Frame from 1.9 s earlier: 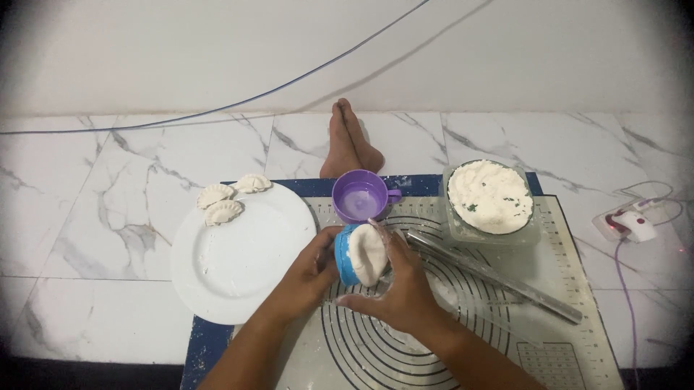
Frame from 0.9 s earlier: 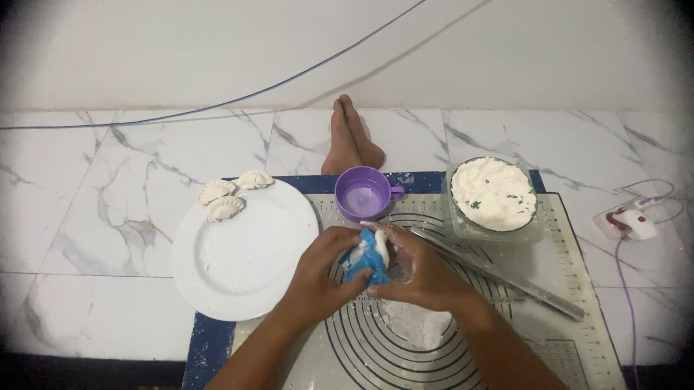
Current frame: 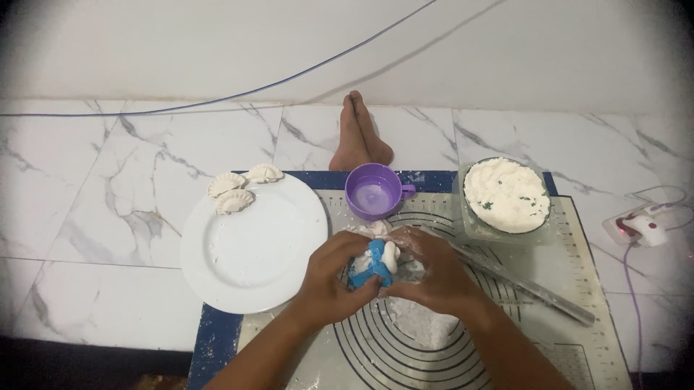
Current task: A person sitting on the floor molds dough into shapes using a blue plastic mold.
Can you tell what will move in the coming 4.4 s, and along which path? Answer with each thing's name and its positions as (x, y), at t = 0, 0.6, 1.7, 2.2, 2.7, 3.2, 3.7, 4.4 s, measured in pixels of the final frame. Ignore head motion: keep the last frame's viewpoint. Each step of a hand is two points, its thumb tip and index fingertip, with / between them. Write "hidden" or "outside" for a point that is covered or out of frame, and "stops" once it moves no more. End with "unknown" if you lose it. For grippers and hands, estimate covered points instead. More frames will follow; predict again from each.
blue plastic dumpling mold: (372, 263) (367, 250) (347, 233) (362, 245) (363, 244) (367, 257) (368, 260) (358, 245)
white dough dumpling: (388, 255) (379, 245) (350, 229) (367, 243) (366, 242) (372, 250) (367, 244) (361, 236)
left hand: (377, 283)/(375, 249) (374, 266)/(370, 242) (346, 237)/(349, 221) (363, 258)/(366, 235) (364, 261)/(364, 238) (365, 264)/(370, 245) (373, 263)/(379, 248) (359, 241)/(365, 233)
right hand: (381, 299)/(383, 244) (379, 270)/(377, 233) (382, 263)/(385, 240) (362, 284)/(373, 227) (366, 273)/(371, 234) (367, 289)/(369, 234) (370, 288)/(368, 243) (366, 271)/(369, 247)

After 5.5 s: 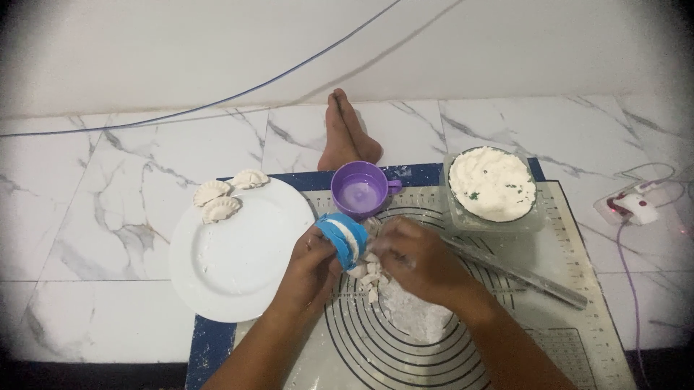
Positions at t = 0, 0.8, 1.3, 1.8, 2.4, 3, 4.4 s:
blue plastic dumpling mold: (343, 238) (350, 244) (359, 231) (357, 227) (358, 231) (360, 234) (176, 188)
white dough dumpling: (345, 234) (352, 240) (360, 230) (372, 224) (375, 225) (377, 227) (288, 205)
left hand: (338, 239)/(343, 229) (349, 256)/(354, 238) (357, 254)/(351, 246) (334, 233)/(347, 224) (352, 250)/(355, 242) (360, 256)/(361, 249) (164, 206)/(167, 203)
right hand: (376, 254)/(376, 257) (372, 257)/(367, 232) (371, 249)/(374, 233) (394, 214)/(384, 206) (368, 242)/(379, 206) (377, 242)/(379, 210) (296, 213)/(287, 195)

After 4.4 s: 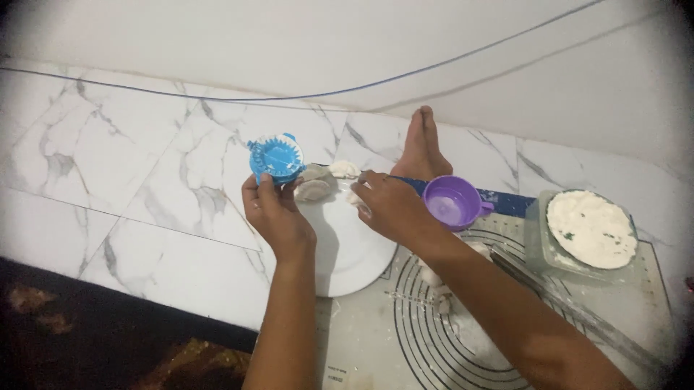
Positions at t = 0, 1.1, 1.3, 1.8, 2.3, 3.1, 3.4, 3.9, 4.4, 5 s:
blue plastic dumpling mold: (275, 158) (441, 258) (440, 249) (439, 239) (433, 236) (437, 240) (438, 236) (426, 234) (419, 252) (415, 248)
white dough dumpling: (357, 197) (336, 185) stops
clear plastic utensil: hidden hidden (522, 326) (536, 317) (480, 244) (472, 248) (474, 248) (467, 249) (453, 245) (447, 244)
left hand: (264, 172)/(263, 171) (418, 253)/(433, 244) (411, 249)/(427, 234) (411, 235)/(423, 230) (409, 238)/(416, 228) (418, 244)/(424, 234) (420, 243)/(425, 233) (405, 237)/(415, 232) (420, 247)/(421, 233) (416, 250)/(414, 233)
right hand: (360, 206)/(355, 189) (525, 330)/(534, 313) (516, 331)/(524, 318) (533, 321)/(534, 323) (459, 243)/(464, 235) (473, 257)/(458, 243) (473, 257)/(458, 245) (463, 263)/(456, 246) (459, 258)/(451, 236) (458, 264)/(437, 238)

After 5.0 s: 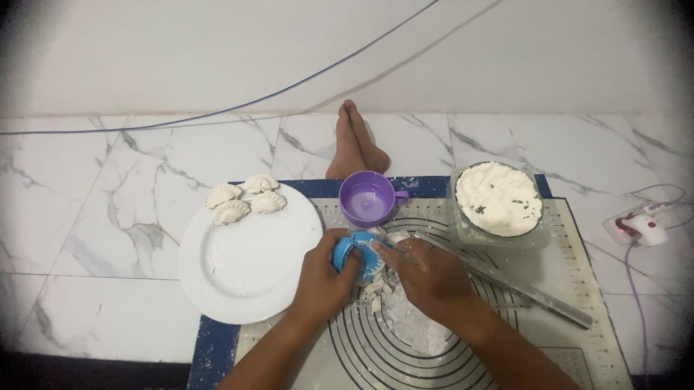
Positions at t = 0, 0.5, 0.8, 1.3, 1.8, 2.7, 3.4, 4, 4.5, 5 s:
left hand: (357, 257)/(355, 239) (359, 257)/(356, 251) (360, 260)/(357, 254) (361, 260)/(358, 256) (358, 258)/(357, 254) (357, 257)/(354, 252) (353, 255)/(352, 254) (353, 254)/(349, 253) stops

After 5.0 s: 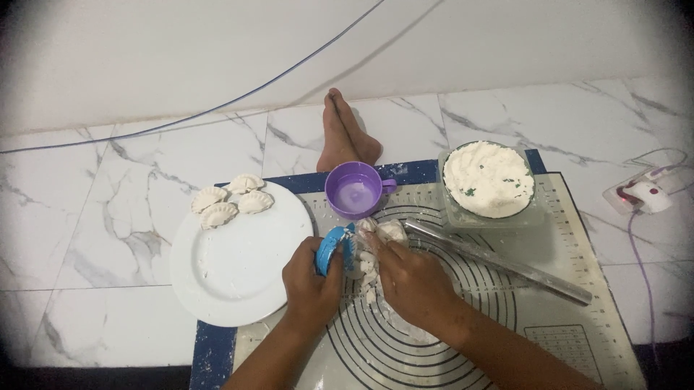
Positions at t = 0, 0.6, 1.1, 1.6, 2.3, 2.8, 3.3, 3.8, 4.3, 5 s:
blue plastic dumpling mold: (335, 250) (334, 248) (334, 249) (333, 248) (333, 249) (333, 247) (326, 241) (325, 235) (335, 242) (336, 245)
left hand: (340, 250)/(334, 249) (339, 251)/(333, 250) (341, 251)/(333, 250) (338, 252)/(332, 251) (339, 249)/(331, 250) (337, 252)/(329, 249) (325, 243)/(321, 239) (323, 235)/(317, 228) (335, 242)/(323, 240) (336, 242)/(329, 251)
right hand: (384, 263)/(368, 226) (383, 266)/(367, 229) (382, 268)/(365, 233) (381, 271)/(364, 240) (380, 274)/(365, 240) (379, 276)/(362, 243) (380, 270)/(362, 241) (383, 268)/(370, 236) (391, 264)/(376, 229) (387, 267)/(376, 229)

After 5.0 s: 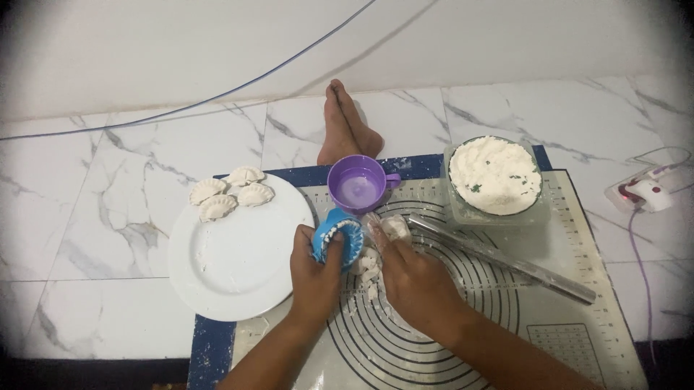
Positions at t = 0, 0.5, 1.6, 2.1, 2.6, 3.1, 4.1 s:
blue plastic dumpling mold: (337, 239) (346, 247) (357, 256) (352, 249) (345, 241) stops
clear plastic utensil: (374, 230) (377, 229) (386, 244) (386, 235) (375, 237) (377, 230) (376, 230)
left hand: (337, 237)/(329, 245) (343, 239)/(340, 244) (359, 260)/(358, 248) (357, 244)/(357, 235) (349, 237)/(344, 237) (349, 241)/(343, 244) (345, 242)/(341, 245)
right hand: (388, 262)/(377, 223) (389, 261)/(376, 223) (396, 258)/(371, 247) (396, 247)/(387, 243) (386, 251)/(384, 249) (378, 244)/(385, 243) (379, 246)/(383, 247)

